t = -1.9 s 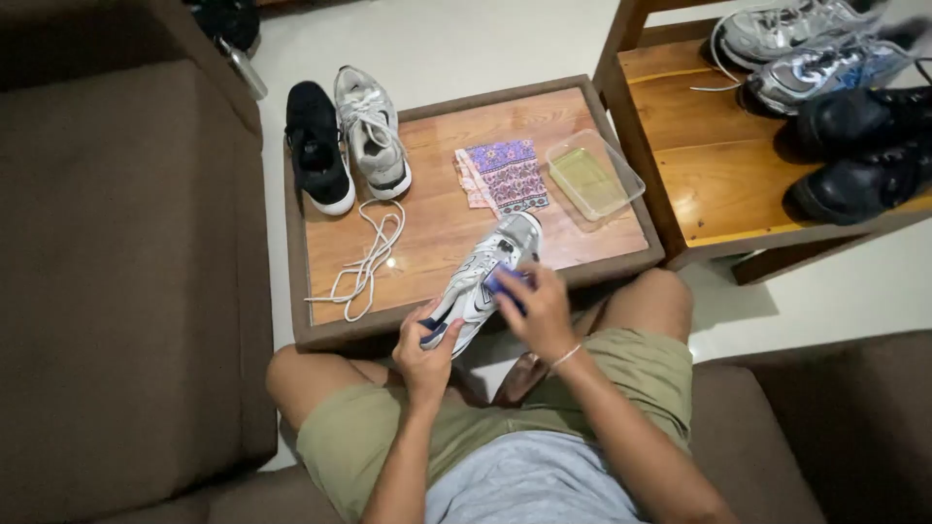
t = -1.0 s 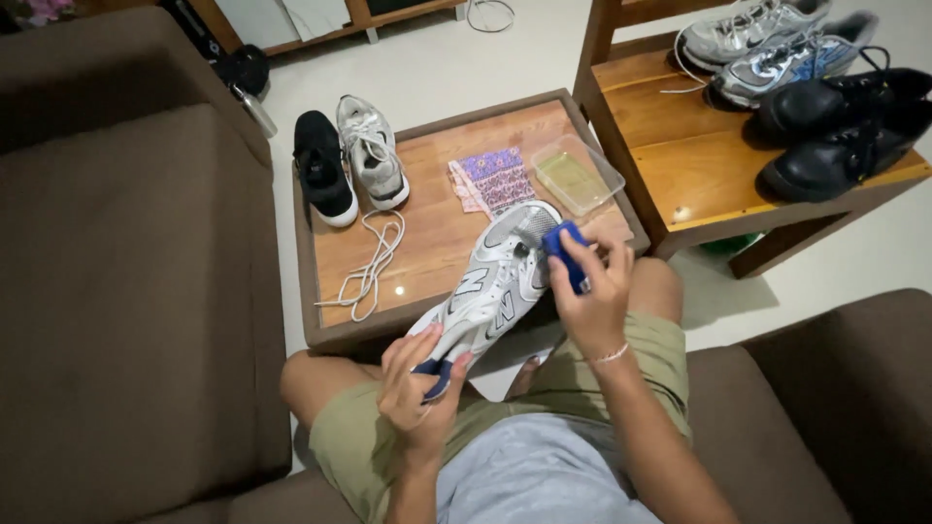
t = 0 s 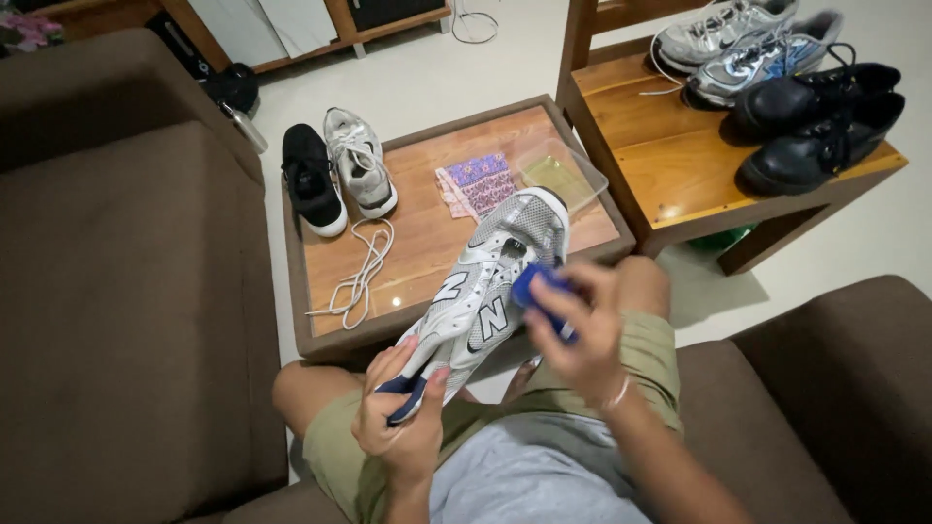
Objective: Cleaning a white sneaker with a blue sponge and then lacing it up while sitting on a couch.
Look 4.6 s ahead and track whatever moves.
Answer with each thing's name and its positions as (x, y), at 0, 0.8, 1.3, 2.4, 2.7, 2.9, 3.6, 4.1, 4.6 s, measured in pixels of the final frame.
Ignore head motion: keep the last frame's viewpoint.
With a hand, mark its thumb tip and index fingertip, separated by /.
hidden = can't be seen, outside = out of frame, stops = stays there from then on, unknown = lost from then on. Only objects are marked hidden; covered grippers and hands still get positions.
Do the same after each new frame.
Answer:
white New Balance sneaker without laces: (481, 295) (483, 306) (482, 307) (459, 296) (461, 290) (463, 295) (458, 294) stops
blue scrubbing sponge: (545, 297) (580, 277) (538, 277) (485, 348) (506, 323) (525, 299) (512, 308) (546, 291) (511, 339)
left hand: (446, 371)/(412, 402) (448, 389)/(410, 415) (460, 394)/(418, 425) (403, 355)/(377, 394) (404, 354)/(382, 395) (414, 360)/(385, 405) (414, 360)/(387, 405) (408, 362)/(380, 411) (400, 362)/(374, 404)
right hand: (531, 310)/(537, 283) (562, 284)/(582, 256) (521, 291)/(525, 261) (473, 365)/(476, 348) (493, 340)/(500, 317) (513, 310)/(524, 287) (502, 319)/(508, 294) (534, 304)/(548, 282) (491, 356)/(502, 340)

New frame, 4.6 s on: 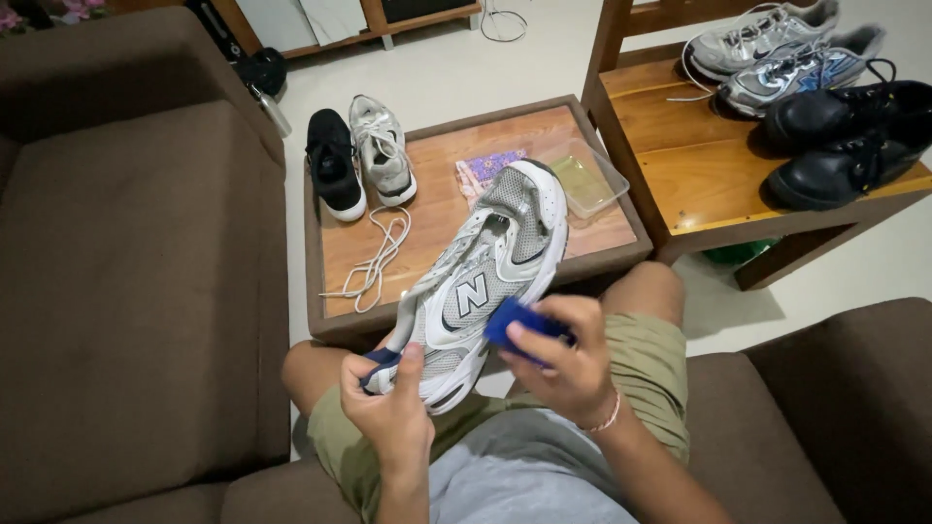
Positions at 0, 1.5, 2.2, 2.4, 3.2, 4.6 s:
white New Balance sneaker without laces: (472, 288) (454, 261) (453, 256) (463, 267) (484, 287) (489, 285)
blue scrubbing sponge: (524, 329) (581, 151) (493, 260) (522, 254) (598, 240) (585, 212)
left hand: (411, 345)/(383, 384) (420, 289)/(397, 314) (439, 307)/(408, 341) (445, 328)/(414, 363) (453, 358)/(421, 380) (449, 355)/(420, 385)
right hand: (503, 345)/(515, 329) (576, 158)/(582, 140) (489, 273)/(483, 246) (513, 265)/(512, 240) (585, 239)/(602, 213) (568, 214)/(583, 181)

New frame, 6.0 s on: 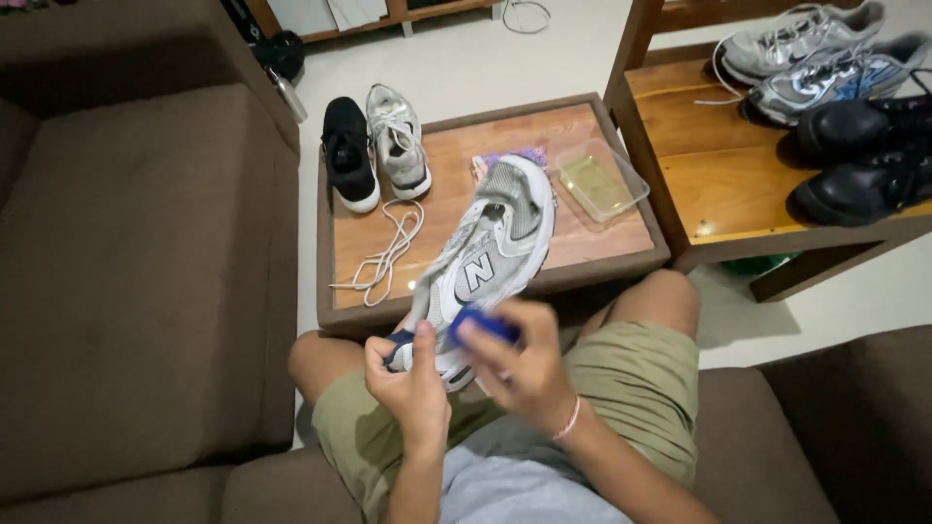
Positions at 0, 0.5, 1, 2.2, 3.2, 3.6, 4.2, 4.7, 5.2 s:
white New Balance sneaker without laces: (478, 269) (472, 265) (461, 254) (475, 261) (481, 245) (481, 247) (484, 241) (498, 250) (499, 244)
blue scrubbing sponge: (484, 330) (492, 317) (612, 164) (493, 243) (488, 256) (461, 299) (554, 182) (602, 159) (601, 168)
left hand: (419, 325)/(401, 366) (429, 304)/(412, 334) (418, 276)/(413, 297) (446, 289)/(454, 279) (451, 267)/(452, 257) (417, 255)/(439, 269) (433, 254)/(443, 277) (467, 284)/(454, 291) (474, 275)/(463, 289)
right hand: (467, 352)/(465, 327) (481, 331)/(476, 312) (602, 168)/(612, 153) (486, 254)/(481, 235) (480, 268)/(475, 247) (454, 316)/(447, 300) (546, 189)/(548, 165) (596, 168)/(598, 148) (593, 175)/(599, 153)

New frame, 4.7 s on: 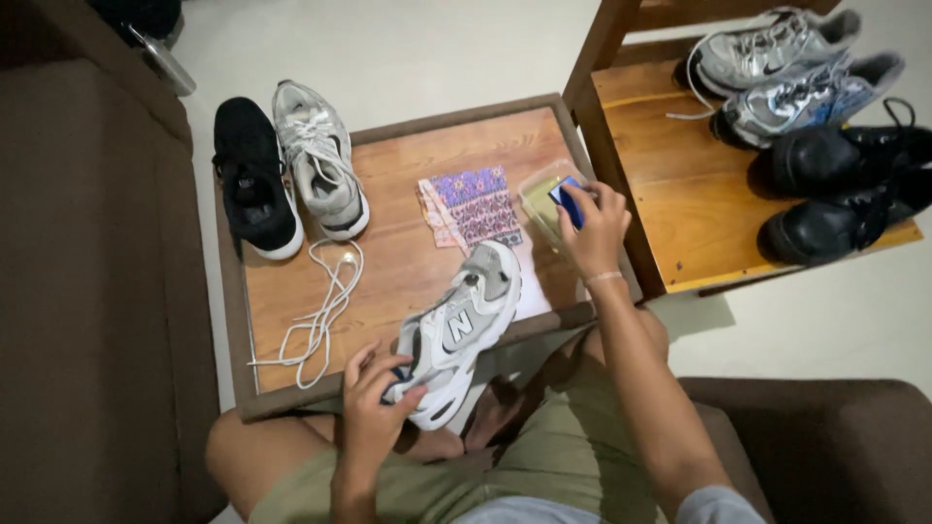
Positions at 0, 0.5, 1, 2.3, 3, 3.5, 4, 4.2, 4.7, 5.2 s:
white New Balance sneaker without laces: (456, 332) (461, 348) (457, 340) (376, 340) (371, 342) (364, 407) (356, 398) (349, 394) (353, 389) (404, 353)
blue scrubbing sponge: (569, 201) (576, 232) (515, 394) (445, 319) (439, 332) (604, 252) (578, 194) (565, 194) (581, 175) (429, 337)
left hand: (423, 384)/(406, 388) (434, 399)/(420, 407) (448, 359)/(426, 321) (339, 344)/(316, 304) (410, 366)/(312, 327) (360, 441)/(297, 420) (353, 439)/(295, 433) (340, 439)/(292, 424) (327, 429)/(288, 422) (366, 393)/(349, 357)
right hand: (563, 210)/(565, 188) (566, 238)/(574, 213) (489, 402)/(491, 380) (435, 335)/(468, 297) (432, 348)/(440, 309) (593, 262)/(617, 229) (575, 204)/(586, 182) (561, 202)/(573, 181) (571, 180)/(593, 156) (417, 362)/(399, 336)

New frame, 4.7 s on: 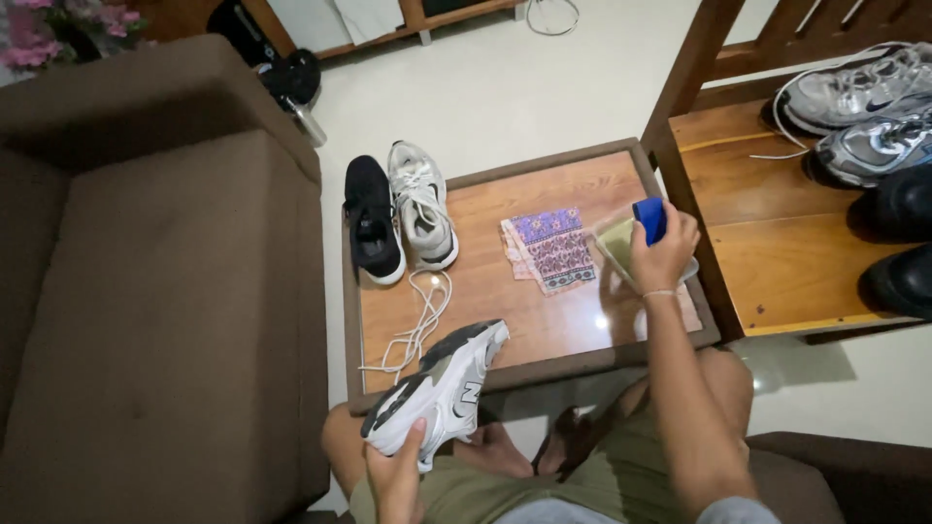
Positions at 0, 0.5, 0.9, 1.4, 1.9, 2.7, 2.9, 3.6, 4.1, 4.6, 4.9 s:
white New Balance sneaker without laces: (440, 392) (482, 365) (499, 404) (497, 472) (497, 494) (498, 502) (506, 485) outside (498, 476) (476, 414) (449, 413)
blue scrubbing sponge: (650, 220) (503, 351) (529, 417) (581, 513) (638, 502) (615, 490) outside outside (586, 508) (646, 338) (646, 252)
left hand: (419, 420)/(390, 412) (451, 393)/(439, 364) (477, 426)/(448, 396) outside/(405, 479) outside/(409, 489) outside/(410, 493) outside/(426, 493) outside/(461, 499) outside/(398, 484) (394, 486)/(393, 461) (381, 473)/(388, 461)
right hand: (640, 225)/(662, 203) (492, 371)/(480, 348) (512, 433)/(499, 414) (558, 513)/(548, 513) (618, 494)/(628, 488) (595, 484)/(605, 478) outside outside (561, 515)/(554, 513) (635, 336)/(641, 319) (645, 261)/(648, 236)

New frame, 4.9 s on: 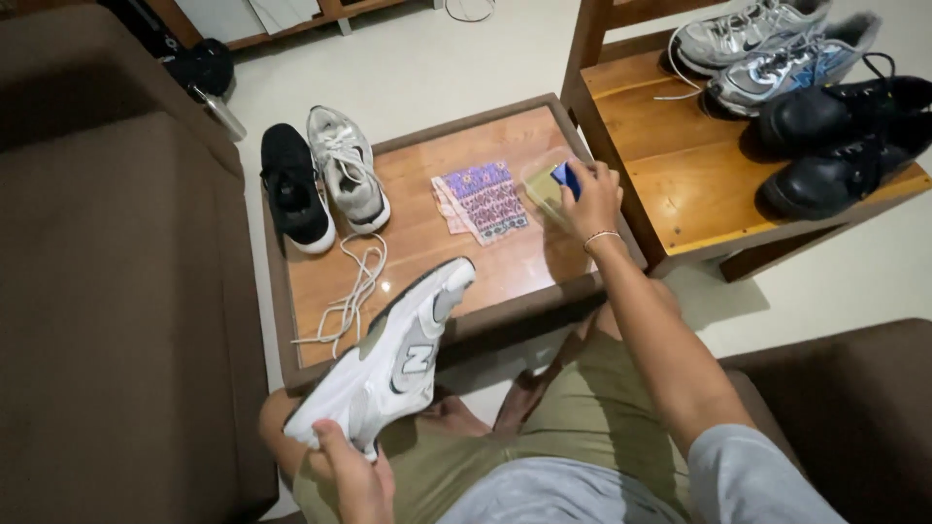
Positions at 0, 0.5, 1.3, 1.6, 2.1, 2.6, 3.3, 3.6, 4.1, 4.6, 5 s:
white New Balance sneaker without laces: (387, 358) (389, 354) (388, 348) (394, 365) (404, 358) (392, 387) (426, 378) (438, 371) (433, 366) (428, 383) (431, 405)
blue scrubbing sponge: (566, 179) (556, 162) (433, 332) (468, 305) (398, 445) (423, 437) (489, 403) (554, 344) (475, 420) (499, 362) (556, 313)
left hand: (315, 425)/(326, 419) (319, 415)/(334, 408) (316, 431)/(324, 380) (318, 460)/(315, 398) (348, 455)/(331, 409) (304, 488)/(304, 419) (330, 484)/(330, 404) (325, 461)/(358, 396) (336, 465)/(354, 406) (352, 469)/(336, 408) (359, 465)/(329, 407)
right hand: (566, 188)/(567, 163) (557, 170)/(559, 149) (438, 355)/(410, 333) (461, 309)/(457, 283) (393, 475)/(371, 442) (418, 465)/(399, 435) (476, 430)/(474, 400) (544, 351)/(559, 321) (465, 443)/(454, 426) (496, 377)/(484, 354) (540, 317)/(552, 286)

